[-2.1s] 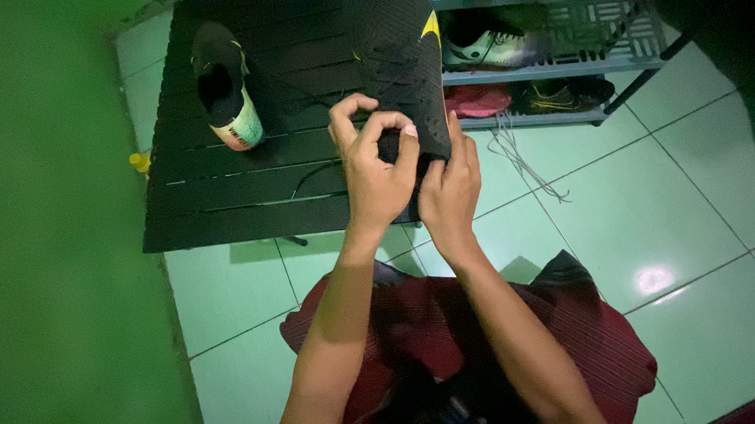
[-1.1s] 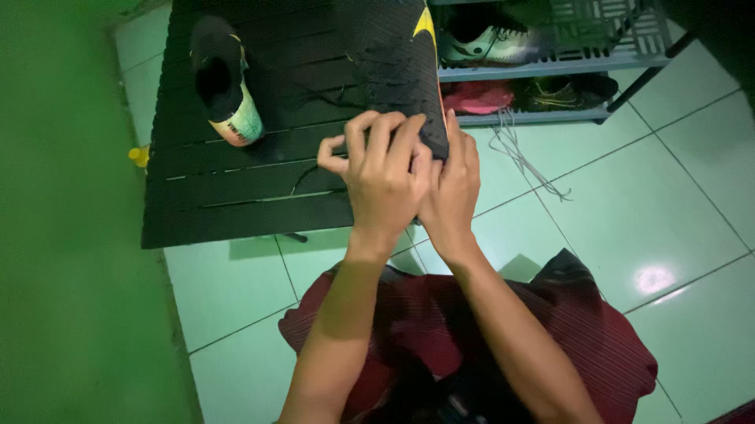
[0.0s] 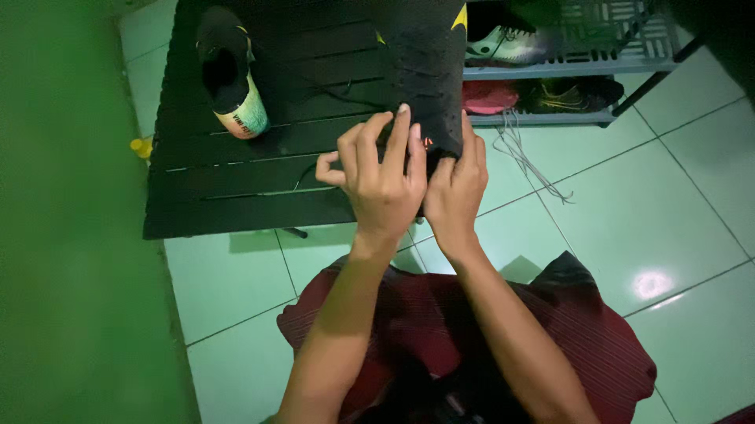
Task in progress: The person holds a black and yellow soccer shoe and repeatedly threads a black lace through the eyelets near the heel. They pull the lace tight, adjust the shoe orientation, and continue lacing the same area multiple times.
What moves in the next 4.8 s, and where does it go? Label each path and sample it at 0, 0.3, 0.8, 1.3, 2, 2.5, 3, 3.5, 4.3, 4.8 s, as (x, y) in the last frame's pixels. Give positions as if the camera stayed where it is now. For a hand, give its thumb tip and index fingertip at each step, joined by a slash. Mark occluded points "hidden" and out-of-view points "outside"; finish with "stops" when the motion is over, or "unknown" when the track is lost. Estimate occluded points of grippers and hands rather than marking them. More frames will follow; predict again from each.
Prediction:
black and yellow soccer shoe: (422, 71) (422, 72) (442, 71) (446, 71) (437, 73) (428, 74) (413, 79) (411, 80) (436, 77) (451, 65)
black shoelace: (407, 92) (408, 93) (426, 92) (427, 97) (418, 97) (405, 95) (390, 98) (389, 100) (431, 92) (443, 93)
left hand: (413, 131)/(403, 110) (415, 135)/(411, 124) (404, 133)/(402, 109) (409, 135)/(408, 134) (379, 145)/(385, 149) (389, 132)/(382, 130) (418, 128)/(375, 122) (415, 126)/(376, 118) (419, 150)/(383, 101) (415, 143)/(391, 104)
right hand: (452, 157)/(463, 112) (452, 156)/(462, 112) (461, 142)/(458, 121) (464, 149)/(462, 121) (458, 155)/(460, 123) (461, 149)/(469, 111) (454, 156)/(472, 107) (451, 160)/(470, 110) (435, 150)/(442, 121) (454, 136)/(461, 135)

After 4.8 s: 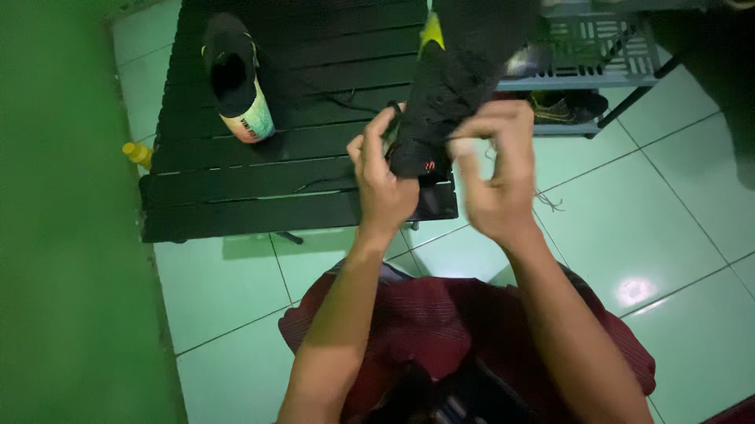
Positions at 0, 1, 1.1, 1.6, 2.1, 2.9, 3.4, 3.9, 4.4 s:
black and yellow soccer shoe: (454, 77) (463, 68) (463, 72) (459, 78) (448, 86) (448, 84) (440, 84) (430, 87) (405, 80)
black shoelace: (446, 104) (454, 112) (454, 120) (454, 117) (452, 128) (456, 124) (450, 120) (451, 130) (429, 131)
left hand: (418, 151)/(396, 113) (425, 143)/(398, 108) (427, 148)/(395, 112) (425, 146)/(389, 115) (419, 149)/(367, 115) (407, 156)/(412, 141) (403, 156)/(422, 137) (381, 152)/(385, 126) (419, 162)/(395, 151)
right hand: (458, 145)/(465, 143) (432, 157)/(445, 141) (465, 157)/(471, 141) (437, 154)/(444, 139) (436, 159)/(447, 152) (451, 147)/(459, 144) (437, 142)/(447, 139) (446, 158)/(455, 155) (430, 165)/(421, 172)

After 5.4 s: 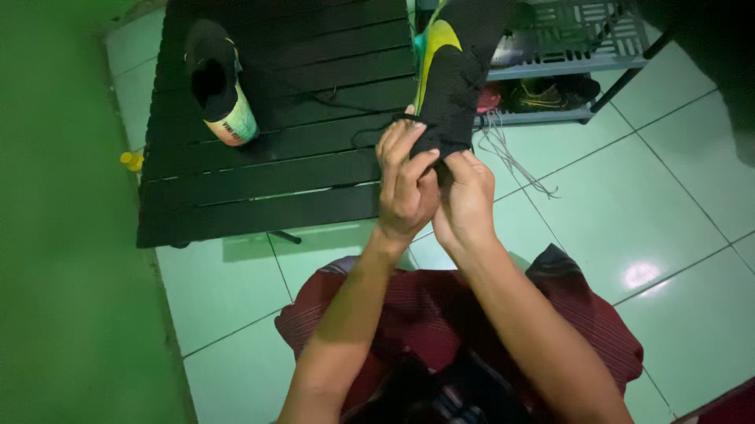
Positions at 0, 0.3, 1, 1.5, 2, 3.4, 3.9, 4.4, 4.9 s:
black and yellow soccer shoe: (453, 77) (412, 71) (426, 53) (395, 49) (403, 82) (356, 132) (368, 141) (386, 150) (383, 147)
black shoelace: (454, 135) (441, 135) (421, 108) (394, 84) (388, 113) (405, 174) (439, 182) (450, 177) (465, 197)
left hand: (423, 159)/(430, 149) (399, 147)/(399, 139) (399, 142)/(401, 133) (382, 145)/(373, 132) (390, 149)/(349, 91) (361, 152)/(334, 135) (392, 162)/(366, 134) (411, 175)/(350, 144) (404, 168)/(344, 120)
right hand: (442, 152)/(434, 146) (440, 157)/(443, 166) (418, 137)/(429, 126) (508, 99)/(512, 71) (447, 129)/(462, 112) (414, 176)/(407, 185) (428, 149)/(440, 141) (446, 157)/(443, 160) (445, 160)/(456, 191)

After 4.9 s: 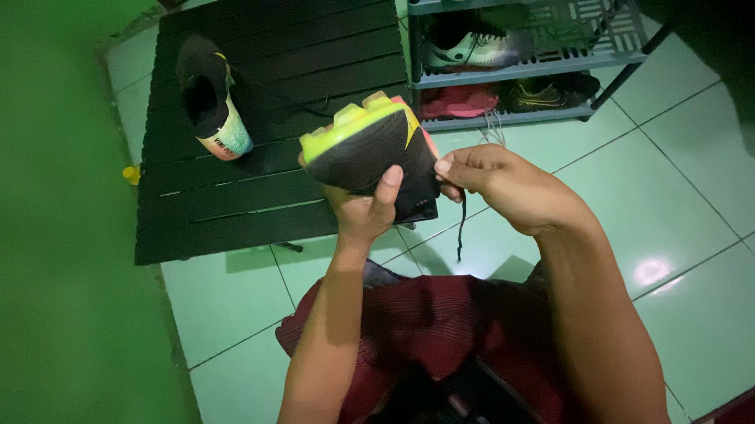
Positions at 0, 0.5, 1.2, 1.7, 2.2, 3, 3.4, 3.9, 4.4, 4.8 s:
black shoelace: (460, 200) (435, 195) (416, 180) (427, 183) (454, 156) (419, 187) (418, 187) (435, 168) (444, 162) (432, 171)
left hand: (397, 173)/(335, 129) (389, 173)/(353, 134) (361, 163)/(335, 145) (358, 168)/(333, 147) (385, 169)/(342, 149) (374, 163)/(327, 144) (369, 163)/(330, 143) (386, 169)/(347, 148) (407, 164)/(355, 134) (394, 161)/(347, 140)
right hand: (438, 163)/(451, 195) (429, 164)/(426, 189) (424, 180)/(414, 185) (432, 179)/(434, 177) (467, 145)/(470, 149) (431, 198)/(422, 184) (430, 204)/(419, 181) (439, 174)/(444, 162) (453, 163)/(456, 159) (441, 174)/(446, 166)

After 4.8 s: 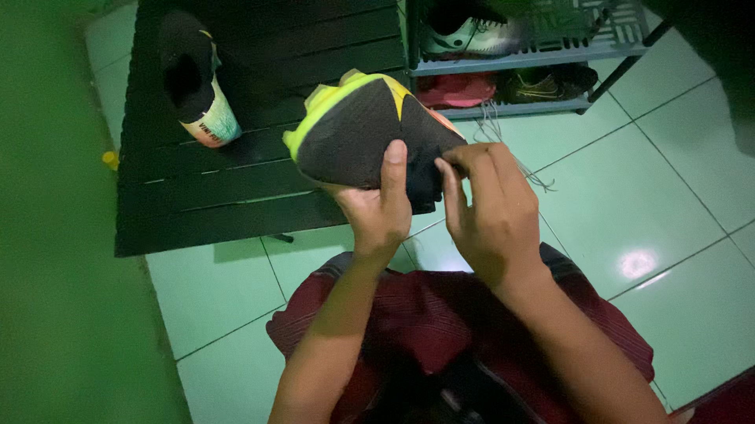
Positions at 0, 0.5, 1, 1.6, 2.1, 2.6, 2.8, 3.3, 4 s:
black and yellow soccer shoe: (372, 139) (370, 138) (385, 142) (389, 133) (480, 66) (451, 64) (453, 77) (480, 75) (471, 84)
black shoelace: (436, 163) (438, 176) (457, 164) (399, 157) (464, 73) (444, 90) (446, 103) (481, 154) (465, 156)
left hand: (395, 152)/(345, 127) (385, 152)/(336, 130) (387, 151)/(349, 116) (359, 123)/(340, 102) (431, 165)/(413, 154) (419, 134)/(477, 150) (406, 137)/(480, 152) (428, 158)/(455, 211) (402, 139)/(429, 197)
right hand: (445, 166)/(452, 158) (445, 164)/(451, 159) (468, 162)/(463, 164) (436, 183)/(442, 125) (473, 147)/(507, 95) (432, 179)/(479, 108) (445, 208)/(462, 114) (485, 184)/(491, 139) (463, 161)/(464, 160)

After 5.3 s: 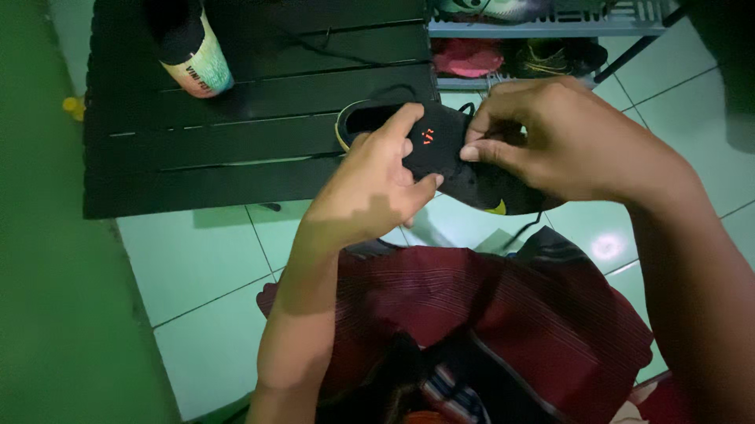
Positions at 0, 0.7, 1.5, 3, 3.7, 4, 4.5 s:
black and yellow soccer shoe: (448, 155) (447, 190) (399, 213) (351, 222) (358, 208) (356, 196) (354, 200)
black shoelace: (470, 153) (474, 165) (483, 163) (495, 158) (499, 147) (514, 154) (517, 141)
left hand: (443, 182)/(427, 114) (439, 207)/(442, 147) (392, 219)/(396, 178) (333, 224)/(331, 201) (346, 212)/(343, 182) (349, 199)/(340, 160) (352, 204)/(345, 159)
right hand: (468, 159)/(478, 142) (468, 165)/(476, 153) (501, 150)/(509, 157) (650, 109)/(644, 127) (665, 95)/(674, 113) (702, 95)/(699, 114) (732, 94)/(707, 114)

